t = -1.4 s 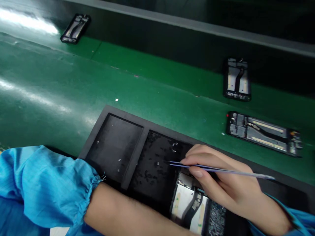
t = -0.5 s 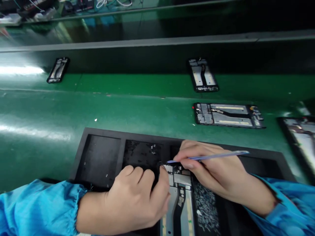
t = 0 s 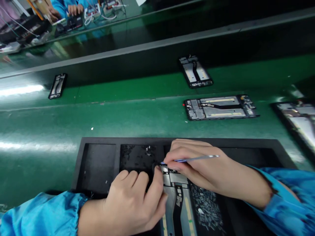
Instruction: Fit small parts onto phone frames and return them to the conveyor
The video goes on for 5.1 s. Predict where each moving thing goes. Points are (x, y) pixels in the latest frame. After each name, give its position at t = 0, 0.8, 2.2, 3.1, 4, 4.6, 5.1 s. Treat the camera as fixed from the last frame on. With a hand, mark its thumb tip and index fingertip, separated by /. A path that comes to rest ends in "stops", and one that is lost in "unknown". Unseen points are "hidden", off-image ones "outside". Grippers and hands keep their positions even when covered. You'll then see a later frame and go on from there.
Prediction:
blue tweezers: (190, 159) (203, 136) (186, 140) (271, 123) (242, 153) (236, 152) outside
phone frame with black flex cable: (177, 203) (179, 206) (178, 207) outside (144, 78) (142, 84) (142, 84)
phone frame with black flex cable: (58, 86) (58, 86) (58, 86) (58, 86) (58, 86) (77, 76) (103, 115)
left hand: (164, 193)/(159, 171) (162, 193)/(161, 168) (164, 195)/(168, 172) (164, 204)/(170, 179) (139, 80)/(132, 72) (83, 80)/(63, 71) unknown
right hand: (170, 162)/(165, 167) (186, 136)/(192, 156) (176, 139)/(172, 139) (246, 135)/(224, 140) (225, 158)/(213, 162) (225, 156)/(209, 159) outside/(230, 231)

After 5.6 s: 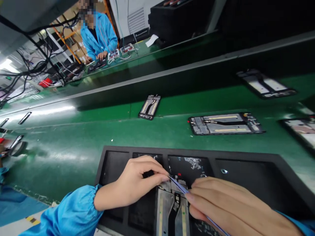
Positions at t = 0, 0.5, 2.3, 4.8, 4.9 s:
blue tweezers: (198, 206) (218, 179) (164, 151) (161, 193) (162, 193)
phone frame with black flex cable: (172, 211) (171, 200) (177, 199) hidden hidden
left hand: (172, 177)/(172, 177) (162, 177)/(166, 172) (180, 218)/(164, 177) unknown
right hand: (205, 211)/(185, 201) (197, 176)/(188, 174) (151, 153)/(151, 158) (159, 189)/(140, 183) (159, 189)/(141, 182)

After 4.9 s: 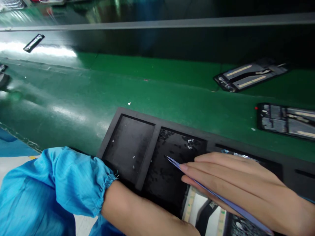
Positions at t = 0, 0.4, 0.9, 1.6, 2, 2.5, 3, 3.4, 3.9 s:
blue tweezers: (219, 196) outside (307, 166) (302, 179) outside outside outside outside outside
phone frame with black flex cable: hidden (209, 202) (220, 206) (224, 208) (220, 206) (220, 205) (222, 204) (219, 201) (220, 199)
right hand: (198, 182)/(180, 169) (294, 154)/(282, 152) (254, 149)/(275, 163) (254, 157)/(263, 171) (274, 155)/(286, 171) (297, 151)/outside (289, 152)/outside (291, 152)/outside (297, 151)/(312, 165)

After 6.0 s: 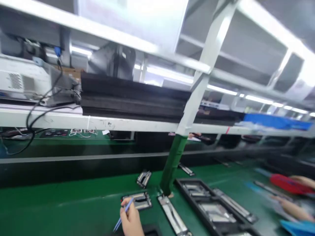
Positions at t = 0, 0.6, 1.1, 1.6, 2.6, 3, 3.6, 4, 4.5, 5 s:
blue tweezers: hidden (131, 206) (138, 202) (145, 198) (163, 195) (146, 196) outside outside outside (109, 229)
phone frame with black flex cable: hidden hidden hidden (97, 213) (113, 177) stops
phone frame with black flex cable: (138, 201) (138, 201) (138, 201) (138, 201) (138, 197) outside outside outside outside outside

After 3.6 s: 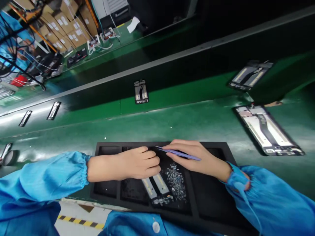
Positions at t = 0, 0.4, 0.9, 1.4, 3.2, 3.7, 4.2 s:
blue tweezers: (178, 153) (175, 154) (174, 159) (153, 144) (148, 150) (149, 173) (146, 177)
phone frame with black flex cable: (156, 184) (153, 188) (154, 186) (158, 185) (163, 184) hidden hidden
left hand: (151, 168)/(157, 167) (156, 181)/(162, 184) (148, 215)/(169, 204) (151, 206)/(168, 204) (152, 209)/(172, 215) unknown
right hand: (168, 153)/(161, 150) (169, 155)/(162, 155) (170, 156)/(160, 158) (147, 147)/(144, 150) (142, 153)/(137, 152) (144, 169)/(136, 166) (146, 171)/(139, 171)

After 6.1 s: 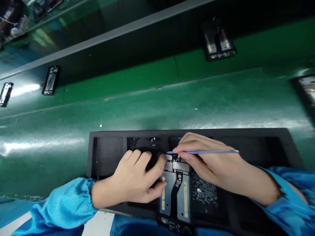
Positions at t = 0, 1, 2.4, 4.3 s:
blue tweezers: (203, 152) (210, 142) hidden hidden
phone frame with black flex cable: (175, 193) (178, 194) (175, 192) (71, 86)
left hand: (163, 181)/(164, 156) (165, 178)/(164, 156) (165, 190)/(167, 166) (71, 89)/(58, 88)
right hand: (180, 151)/(174, 155) (194, 141)/(198, 142) outside/(299, 104) unknown

